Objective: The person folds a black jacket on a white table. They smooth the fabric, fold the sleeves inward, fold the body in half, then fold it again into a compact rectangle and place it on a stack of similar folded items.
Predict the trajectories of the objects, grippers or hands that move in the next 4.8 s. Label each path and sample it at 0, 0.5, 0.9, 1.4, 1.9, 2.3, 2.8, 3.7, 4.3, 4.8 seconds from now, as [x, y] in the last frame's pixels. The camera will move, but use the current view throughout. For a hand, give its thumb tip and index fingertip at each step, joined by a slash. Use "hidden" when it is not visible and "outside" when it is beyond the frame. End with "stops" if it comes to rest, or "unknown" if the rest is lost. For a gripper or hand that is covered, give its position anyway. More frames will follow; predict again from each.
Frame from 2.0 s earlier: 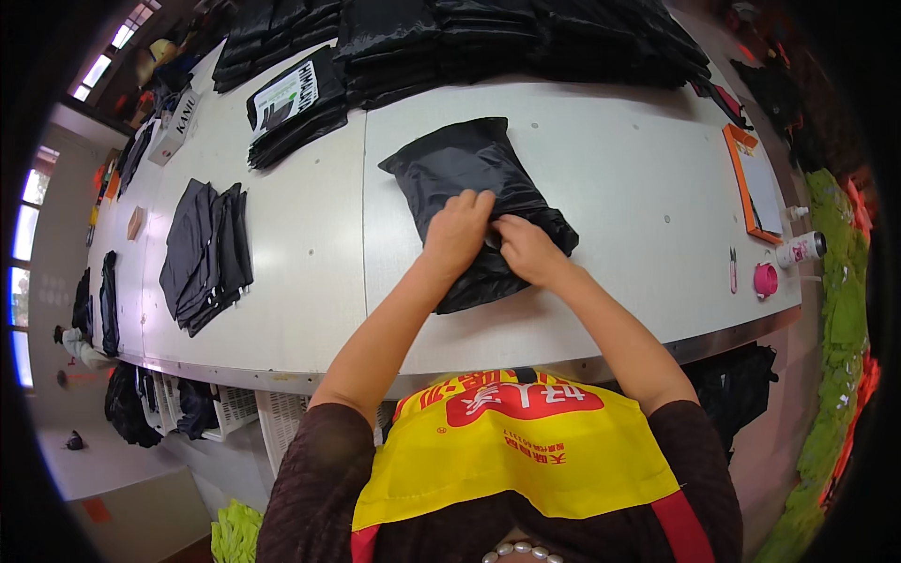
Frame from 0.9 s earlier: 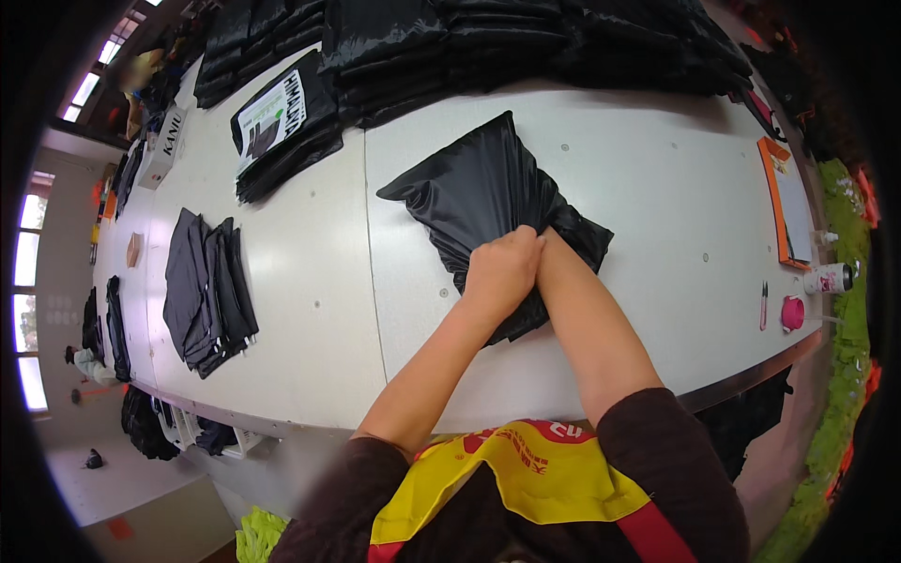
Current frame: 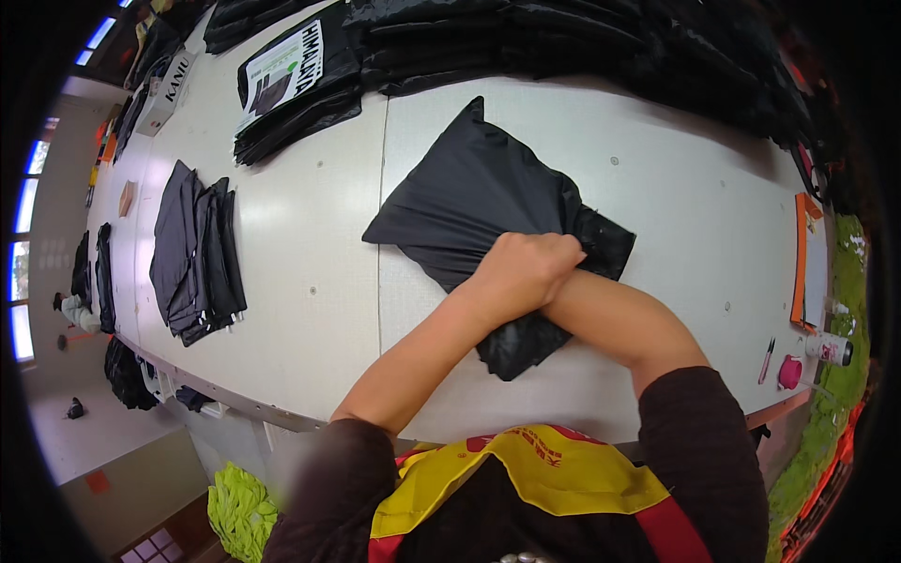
black plastic bag holding a folded jacket: [498, 228] [502, 244] [508, 246] [509, 261] [498, 255] [494, 242] [492, 225] [467, 277] [469, 271] [468, 267]
left hand: [574, 255]/[555, 258] [551, 279]/[542, 274] [464, 281]/[472, 252] [460, 304]/[469, 289] [446, 305]/[456, 289] [454, 286]/[464, 263] [502, 305]/[505, 294] [507, 337]/[516, 337] [496, 338]/[503, 345] [497, 347]/[498, 346]
right hand: [489, 251]/[487, 225] [486, 202]/[488, 167] [514, 313]/[503, 272] [522, 319]/[485, 298] [545, 308]/[519, 286] [560, 249]/[541, 225] [562, 290]/[549, 254] [495, 358]/[480, 315] [473, 338]/[465, 293] [503, 327]/[472, 290]

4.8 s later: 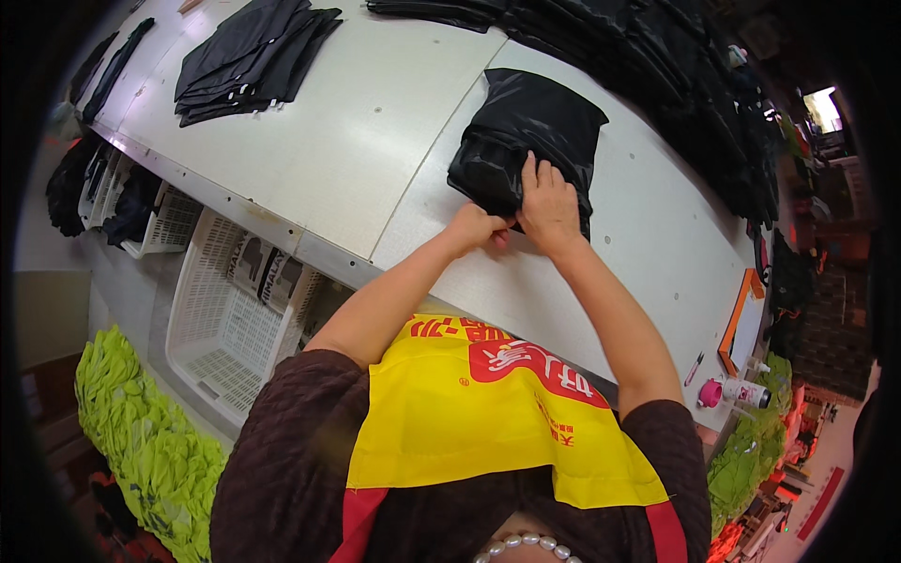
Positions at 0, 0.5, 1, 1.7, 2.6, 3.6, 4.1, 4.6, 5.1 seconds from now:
black plastic bag holding a folded jacket: [529, 145] [517, 143] [520, 149] [539, 162] [537, 172] [525, 180] [526, 185] [522, 200] [526, 195]
left hand: [510, 223]/[508, 226] [476, 203]/[473, 221] [477, 210]/[478, 207] [487, 236]/[491, 236] [477, 250]/[480, 242] [539, 277]/[530, 268] [540, 272]/[543, 266] [506, 277]/[495, 263] [480, 267]/[470, 253]
right hand: [528, 203]/[533, 153] [508, 183]/[510, 155] [522, 183]/[524, 160] [535, 227]/[546, 173] [513, 243]/[503, 219] [556, 236]/[549, 230] [566, 246]/[562, 235] [549, 267]/[546, 266] [477, 255]/[475, 245]

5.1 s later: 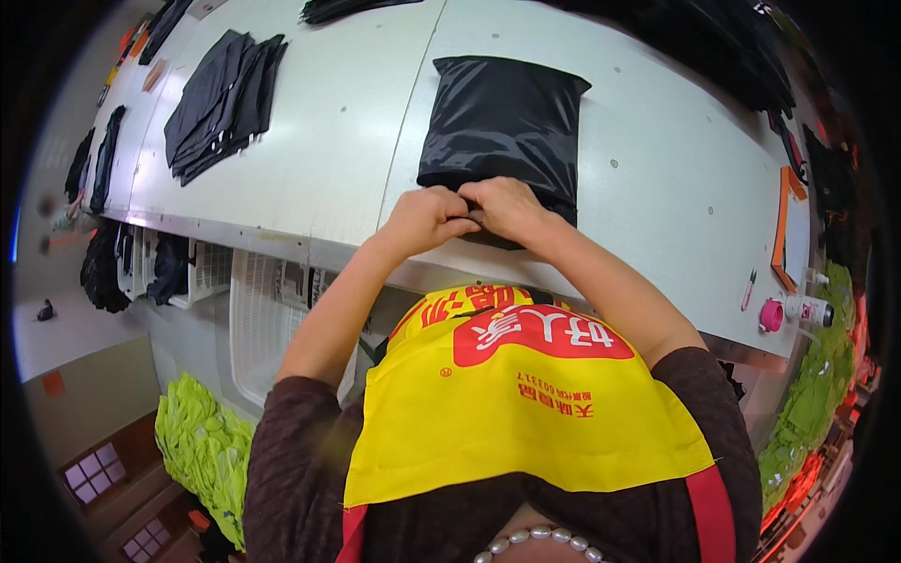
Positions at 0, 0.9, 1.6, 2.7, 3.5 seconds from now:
black plastic bag holding a folded jacket: [503, 144] [513, 142] [518, 147] [512, 148] [528, 166]
left hand: [474, 230]/[462, 219] [503, 200]/[498, 192] [513, 201]/[505, 196] [437, 173]/[446, 167] [495, 169]/[494, 169]
right hand: [473, 219]/[469, 209] [537, 186]/[536, 178] [597, 194]/[594, 209] [532, 189]/[535, 199] [552, 207]/[559, 215]

